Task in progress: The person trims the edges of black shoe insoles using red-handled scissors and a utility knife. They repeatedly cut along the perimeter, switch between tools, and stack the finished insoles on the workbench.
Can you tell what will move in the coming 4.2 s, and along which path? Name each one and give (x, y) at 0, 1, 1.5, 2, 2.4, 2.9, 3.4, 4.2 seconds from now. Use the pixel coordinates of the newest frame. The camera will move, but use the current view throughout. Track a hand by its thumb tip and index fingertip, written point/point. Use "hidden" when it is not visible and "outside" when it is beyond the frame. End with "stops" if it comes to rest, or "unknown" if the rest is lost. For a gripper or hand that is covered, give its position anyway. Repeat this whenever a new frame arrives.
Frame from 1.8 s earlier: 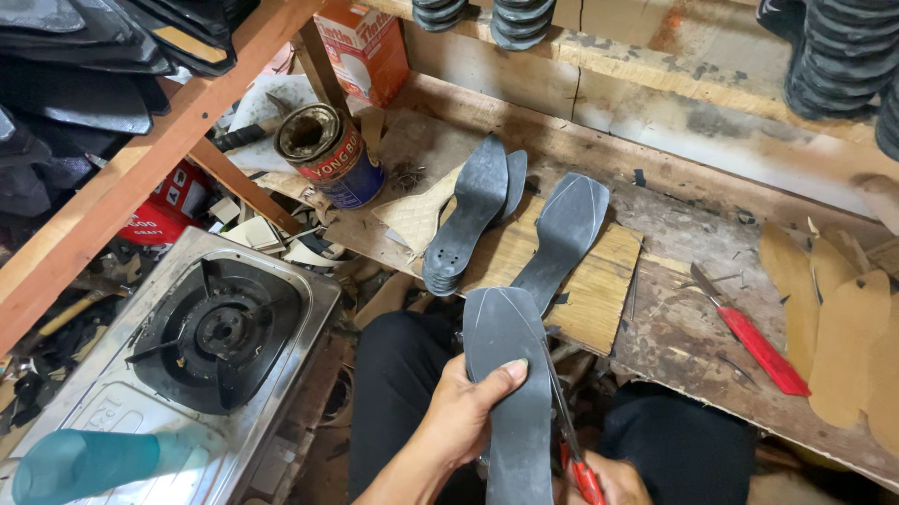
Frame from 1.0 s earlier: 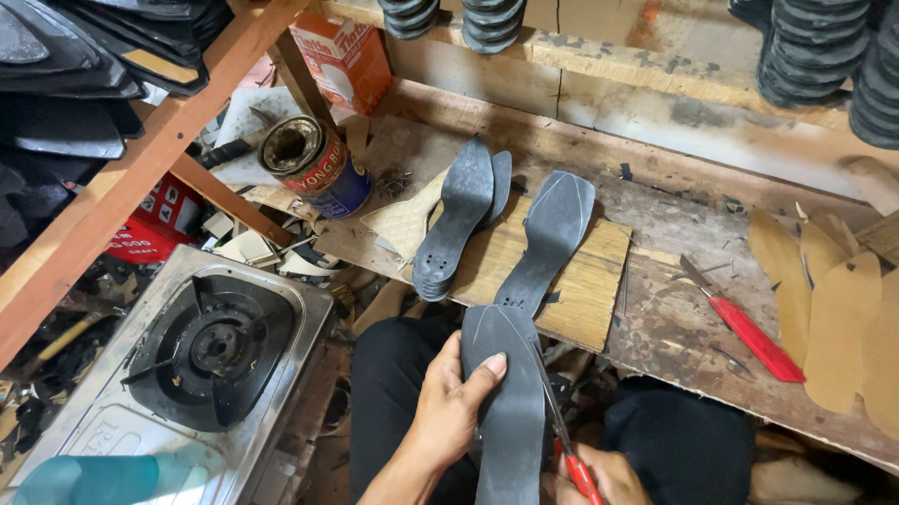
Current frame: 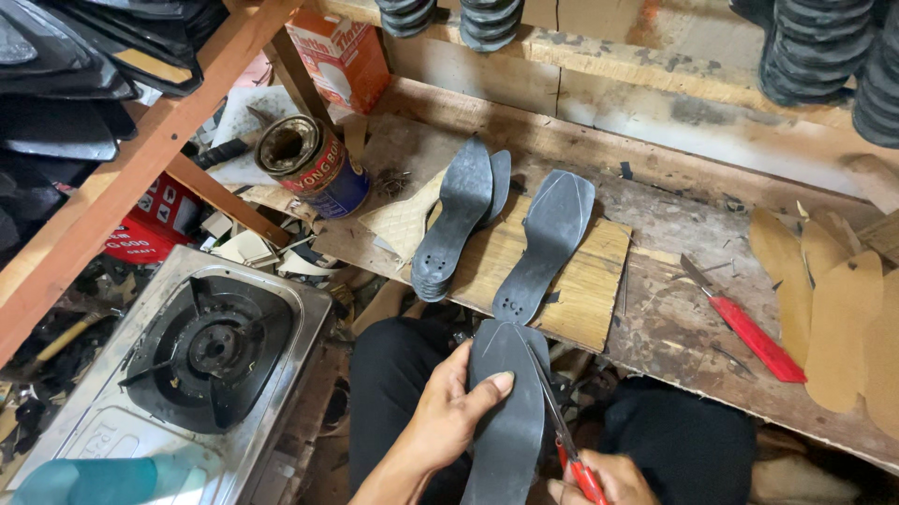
black shoe insole: (506, 449) (509, 458) (503, 459) (496, 459) (490, 468) (482, 474) (458, 482) (431, 323)
red-handled scissors: (569, 449) (563, 438) (563, 445) (566, 441) (572, 445) (579, 450) (604, 477) (567, 429)
left hand: (509, 377)/(513, 347) (522, 403)/(532, 368) (518, 405)/(529, 374) (514, 414)/(529, 376) (516, 423)/(529, 396) (512, 439)/(529, 411) (494, 462)/(522, 439) (512, 351)/(509, 329)
right hand: (555, 487)/(573, 485) (549, 480)/(550, 461) (551, 480)/(559, 476) (553, 483)/(560, 476) (558, 484)/(566, 480) (575, 497)/(591, 492) outside (549, 468)/(555, 467)

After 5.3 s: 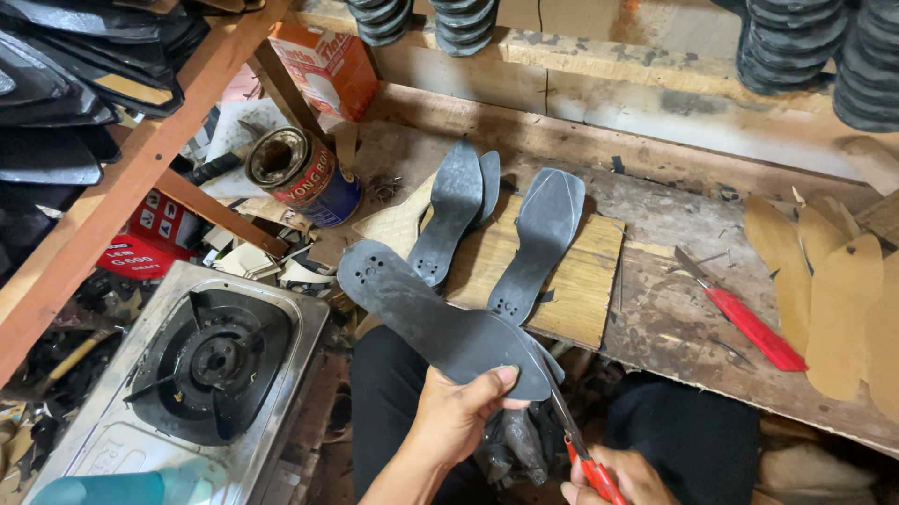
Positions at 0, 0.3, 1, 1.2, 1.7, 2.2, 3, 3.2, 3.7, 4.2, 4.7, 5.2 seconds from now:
black shoe insole: (438, 328) (441, 329) (461, 338) (461, 334) (467, 346) (463, 347) (467, 357) (469, 359) (472, 364) (478, 365) (492, 374) (479, 369)
red-handled scissors: (577, 445) (580, 449) (579, 449) (581, 453) (568, 442) (569, 446) (566, 444) (561, 437) (570, 444) (569, 441) (581, 445) (610, 381)
left hand: (508, 369)/(512, 347) (511, 372)/(513, 351) (521, 389)/(525, 361) (517, 383)/(519, 357) (514, 381)/(510, 356) (513, 387)/(513, 362) (499, 376)/(494, 351) (501, 371)/(496, 355) (502, 381)/(499, 360) (510, 387)/(507, 365) (524, 407)/(522, 378) (506, 389)/(504, 362)
right hand: (570, 491)/(586, 484) (573, 495)/(590, 485) (565, 489)/(580, 484) (567, 491)/(584, 484) (554, 481)/(564, 475) (561, 485)/(574, 481) (559, 486)/(573, 481) (556, 480)/(558, 466) (565, 479)/(583, 478) (560, 476)/(555, 461) (580, 482)/(594, 484) (593, 407)/(620, 398)

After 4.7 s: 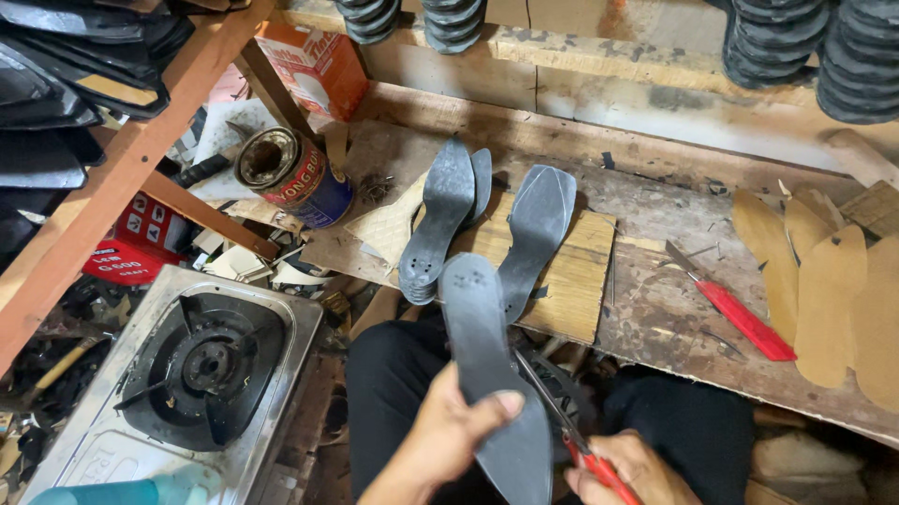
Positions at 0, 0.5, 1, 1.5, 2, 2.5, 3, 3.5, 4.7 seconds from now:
black shoe insole: (487, 372) (474, 367) (492, 370) (513, 339) (527, 352) (528, 352) (525, 351) (519, 343) (513, 327)
red-handled scissors: (577, 440) (605, 376) (616, 271) stops
red utility knife: (729, 304) (729, 304) (729, 304) (723, 306) (594, 413) (590, 408) (578, 387) (567, 375) (554, 362)
left hand: (521, 404)/(517, 375) (502, 387)/(499, 360) (511, 380)/(505, 343) (519, 341)/(522, 318) (526, 337)/(537, 342) (526, 337)/(538, 340) (522, 337)/(534, 340) (517, 330)/(530, 329) (512, 320)/(525, 319)
right hand: (577, 477)/(591, 479) (588, 402)/(615, 392) (636, 289)/(657, 275) (691, 312)/(688, 285) (588, 421)/(583, 390) (587, 412)/(580, 385) (573, 394)/(568, 369) (560, 381)/(557, 354) (550, 370)/(541, 338)

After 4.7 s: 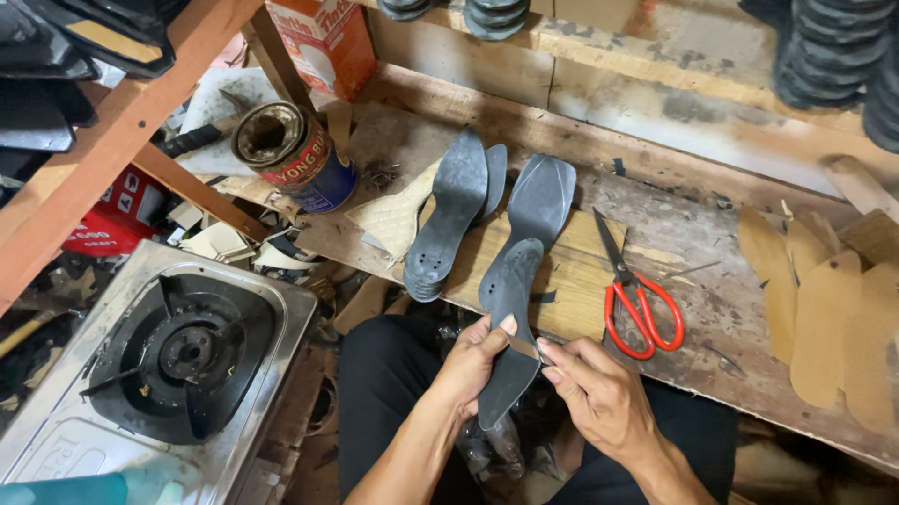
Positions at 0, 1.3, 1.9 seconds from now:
black shoe insole: (511, 328) (501, 314) (503, 320)
red utility knife: (560, 369) (546, 346) (604, 334)
right hand: (549, 375)/(542, 342) (534, 354)/(521, 318) (585, 333)/(587, 305)

